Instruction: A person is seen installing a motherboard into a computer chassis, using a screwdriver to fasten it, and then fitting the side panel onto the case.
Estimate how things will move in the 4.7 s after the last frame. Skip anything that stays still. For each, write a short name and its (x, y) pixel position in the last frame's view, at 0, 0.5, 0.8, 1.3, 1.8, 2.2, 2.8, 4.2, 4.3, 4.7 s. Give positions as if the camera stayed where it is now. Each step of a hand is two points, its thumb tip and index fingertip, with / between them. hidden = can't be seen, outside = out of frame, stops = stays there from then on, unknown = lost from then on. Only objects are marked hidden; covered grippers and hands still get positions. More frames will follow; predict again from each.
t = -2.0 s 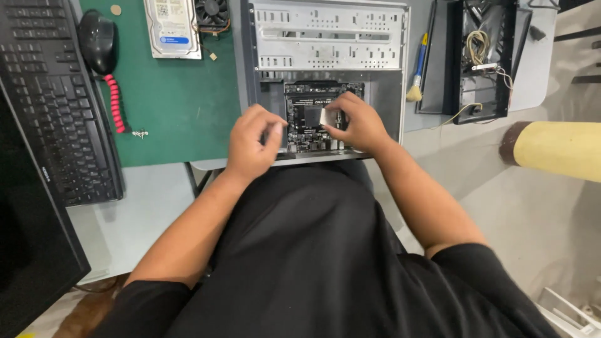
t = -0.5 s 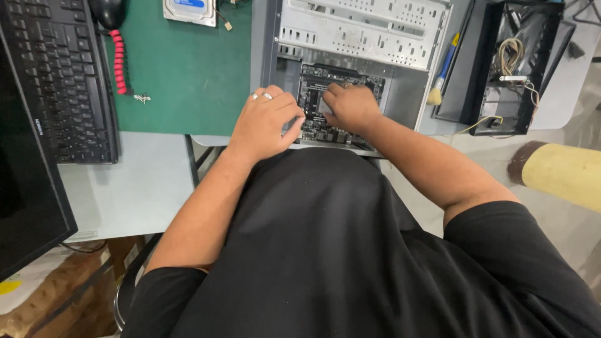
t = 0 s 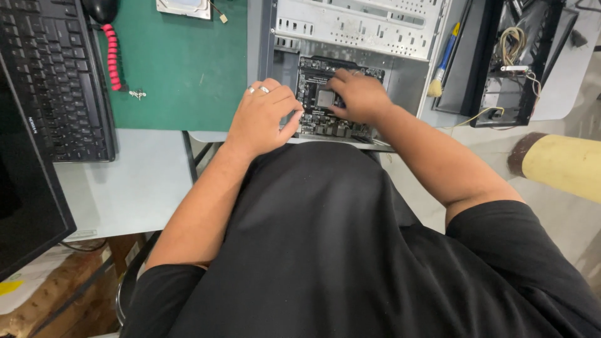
right hand: (332, 108)/(333, 88) (336, 112)/(332, 86) (337, 111)/(332, 86) (344, 102)/(342, 90) (348, 97)/(349, 97) (347, 90)/(348, 86) (340, 96)/(344, 95) (356, 99)/(347, 88) (355, 104)/(345, 93) (355, 108)/(344, 100)

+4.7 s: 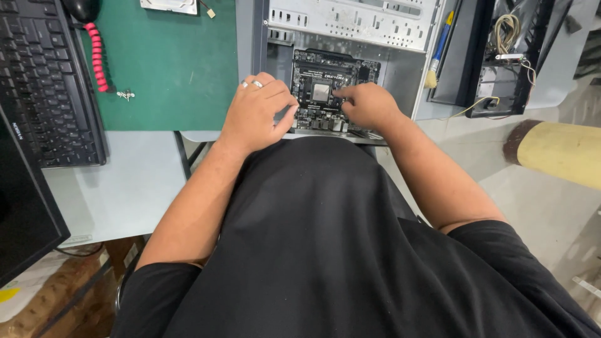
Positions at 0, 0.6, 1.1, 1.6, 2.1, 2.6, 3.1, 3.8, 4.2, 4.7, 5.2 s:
red coiled cable: (98, 57) (98, 57) (98, 57) (98, 57) (98, 57) (98, 57) (98, 57) (95, 42) (93, 44) (172, 58) (194, 62)
left hand: (298, 104)/(292, 108) (297, 105)/(292, 108) (297, 105)/(292, 108) (298, 104)/(292, 106) (297, 105)/(291, 107) (198, 99)/(195, 94) (135, 103)/(120, 97) (113, 67)/(94, 66) (98, 57)/(92, 56) (177, 67)/(168, 62) (264, 76)/(254, 63)
right hand: (348, 104)/(338, 96) (342, 112)/(334, 105) (340, 113)/(333, 107) (338, 115)/(332, 107) (335, 112)/(333, 107) (336, 120)/(336, 124) (338, 120)/(338, 126) (338, 120)/(341, 122) (342, 119)/(346, 120) (348, 128)/(363, 142) (451, 55)/(441, 67)

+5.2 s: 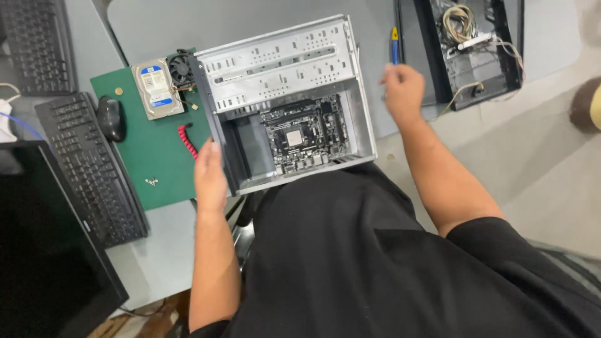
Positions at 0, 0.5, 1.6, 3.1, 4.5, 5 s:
blue and yellow paintbrush: (395, 54) (391, 62) (279, 115) (343, 125) (386, 105) (369, 95)
left hand: (214, 145)/(210, 137) (229, 142)/(228, 144) (240, 162)/(227, 141) (240, 154)/(222, 132) (239, 150)/(223, 151) (246, 175)/(235, 175)
right hand: (386, 70)/(382, 83) (389, 74)/(398, 69) (270, 115)/(270, 113) (327, 130)/(339, 135) (393, 110)/(390, 102) (381, 101)/(372, 99)

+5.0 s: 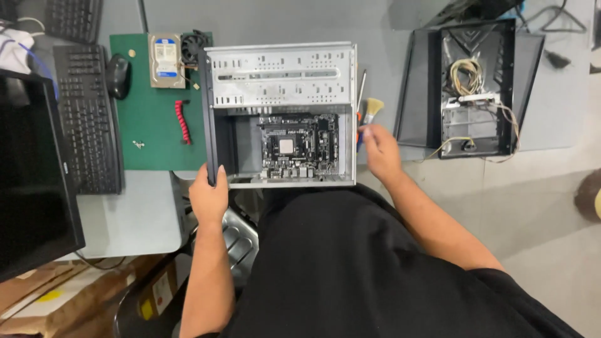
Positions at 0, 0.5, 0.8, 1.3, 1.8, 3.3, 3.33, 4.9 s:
square silver CPU chip: (286, 146) (274, 148) (250, 140) (248, 124) hidden hidden hidden hidden
open gray computer case: (280, 115) (274, 114) (262, 104) (253, 83) (267, 79) (279, 81) (278, 83) (306, 38)
left hand: (220, 166)/(211, 164) (208, 177)/(193, 158) (195, 173)/(179, 143) (201, 154)/(210, 140) (188, 132)/(188, 101) (282, 203)/(261, 166) (281, 201)/(269, 164) unknown
right hand: (366, 131)/(359, 127) (343, 141)/(345, 128) (336, 137)/(334, 136) (333, 118)/(339, 128) (325, 130)/(332, 134) (352, 1)/outside (352, 2)/outside (318, 164)/(328, 122)

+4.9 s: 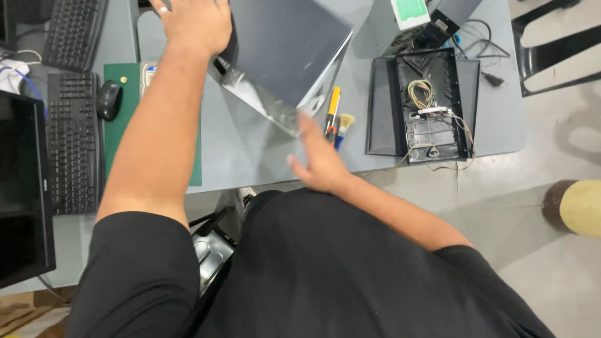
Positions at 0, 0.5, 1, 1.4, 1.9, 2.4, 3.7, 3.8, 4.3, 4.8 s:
open gray computer case: (277, 47) (257, 61) (241, 67) (241, 64) (246, 59) (249, 63) (274, 42) stops
black front panel with wires: (429, 105) (429, 105) (429, 105) (426, 103) (432, 104) (428, 106) (280, 90) (256, 88) (204, 75) (215, 74)
right hand: (293, 159)/(299, 119) (313, 179)/(311, 183) (412, 148)/(403, 148) (454, 126)/(463, 121) (468, 127)/(469, 129) (437, 157)/(432, 160) outside outside (376, 76)/(374, 76) (325, 146)/(338, 147)

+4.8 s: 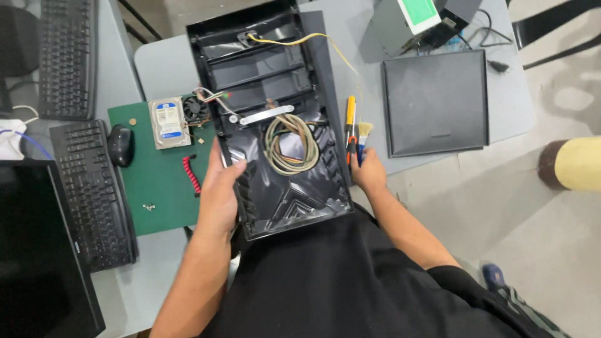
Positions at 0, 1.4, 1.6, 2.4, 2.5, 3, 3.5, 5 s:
blue and yellow paintbrush: (362, 147) (391, 146) (382, 129) (370, 142) (367, 143) (361, 136) stops
orange and black screwdriver: (352, 141) (352, 141) (352, 141) (352, 141) (352, 141) (343, 126) (382, 96) (302, 68)
left hand: (240, 169)/(218, 138) outside/(267, 329) unknown
right hand: (353, 155)/(364, 153) (420, 125)/(412, 136) (409, 103)/(396, 119) (374, 117)/(373, 130) (373, 119)/(371, 131) (334, 151)/(331, 143) (382, 92)/(395, 75) (296, 63)/(279, 61)

